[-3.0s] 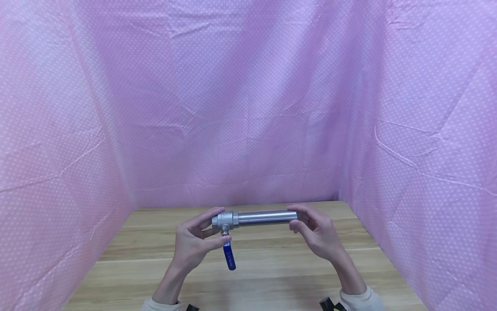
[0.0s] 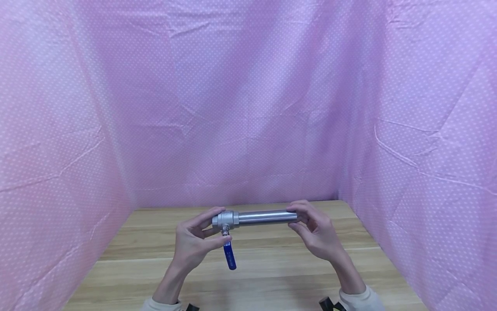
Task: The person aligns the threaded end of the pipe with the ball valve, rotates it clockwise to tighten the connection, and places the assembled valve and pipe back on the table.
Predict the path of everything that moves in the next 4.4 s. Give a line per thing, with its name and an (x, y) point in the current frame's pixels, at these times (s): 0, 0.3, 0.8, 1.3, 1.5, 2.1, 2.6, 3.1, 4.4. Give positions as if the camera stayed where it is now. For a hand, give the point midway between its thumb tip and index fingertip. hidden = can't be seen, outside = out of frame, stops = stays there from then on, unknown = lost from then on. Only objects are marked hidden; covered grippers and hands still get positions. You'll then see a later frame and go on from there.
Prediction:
steel ball valve with blue handle: (225, 221) (225, 221) (225, 222) (227, 222) (227, 222) (225, 223) (228, 226) (231, 232) (233, 252)
threaded steel pipe: (268, 217) (268, 218) (268, 217) (268, 218) (268, 218) (266, 218) (266, 222) (265, 229) (262, 249)
left hand: (223, 227) (223, 227) (223, 227) (224, 228) (224, 228) (223, 228) (225, 229) (230, 234) (233, 253)
right hand: (288, 220) (288, 220) (288, 219) (288, 219) (288, 219) (286, 220) (281, 225) (279, 232) (276, 253)

